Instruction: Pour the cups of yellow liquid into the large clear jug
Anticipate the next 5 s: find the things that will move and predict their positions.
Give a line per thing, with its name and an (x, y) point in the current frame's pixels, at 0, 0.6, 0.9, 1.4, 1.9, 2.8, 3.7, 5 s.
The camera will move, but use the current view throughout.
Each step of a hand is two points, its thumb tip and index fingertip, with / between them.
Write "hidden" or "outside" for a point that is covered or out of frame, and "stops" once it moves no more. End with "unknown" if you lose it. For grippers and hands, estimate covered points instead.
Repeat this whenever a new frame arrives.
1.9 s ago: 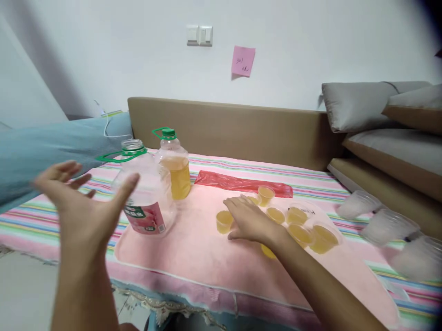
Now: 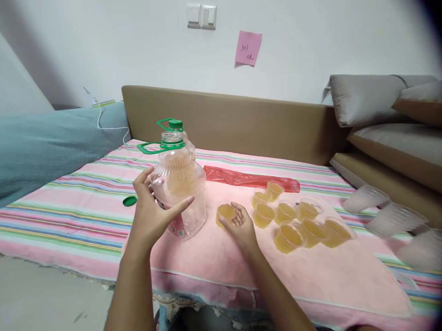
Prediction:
large clear open jug with green handle: (179, 190) (199, 191) (216, 197) (222, 199) (223, 198) (222, 198) stops
small clear plastic cup: (226, 216) (251, 182) (267, 159) (266, 154) (264, 151) (260, 144) (257, 139) (253, 134)
left hand: (192, 200)/(153, 169) (208, 204)/(175, 168) (225, 214)/(196, 172) (231, 219)/(205, 173) (232, 218)/(207, 173) (231, 218)/(205, 173) (230, 213)/(205, 171) (229, 212)/(204, 169)
right hand: (220, 217)/(231, 205) (247, 176)/(256, 165) (264, 151)/(267, 140) (261, 149)/(263, 134) (258, 150)/(260, 130) (252, 152)/(252, 125) (249, 149)/(245, 124) (247, 149)/(239, 123)

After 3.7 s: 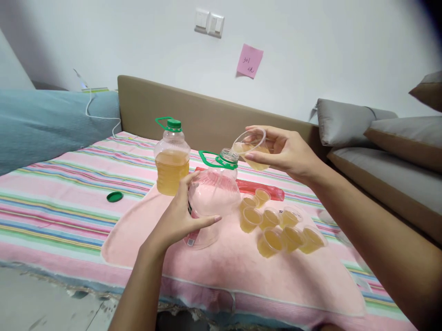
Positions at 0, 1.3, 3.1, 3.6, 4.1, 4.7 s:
small clear plastic cup: (253, 150) (250, 145) (247, 138) (242, 134) (237, 132) (233, 126)
right hand: (246, 158)/(243, 135) (244, 158)/(238, 133) (243, 158)/(236, 144) (238, 157)/(238, 142) (234, 151)/(230, 136) (230, 149)/(226, 137)

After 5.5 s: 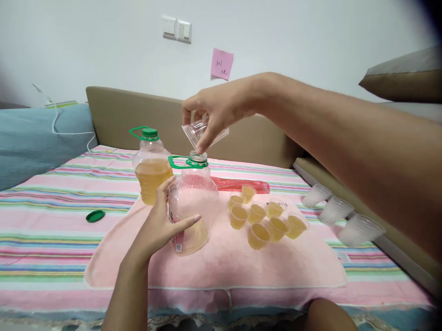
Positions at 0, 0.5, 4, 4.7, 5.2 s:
large clear open jug with green handle: (192, 204) (192, 203) hidden (183, 197) (184, 197)
small clear plastic cup: (204, 131) (202, 129) (317, 206) stops
right hand: (201, 155)/(186, 127) (199, 155)/(186, 127) (314, 209)/(332, 197) (315, 208)/(324, 199) (316, 209)/(324, 197)

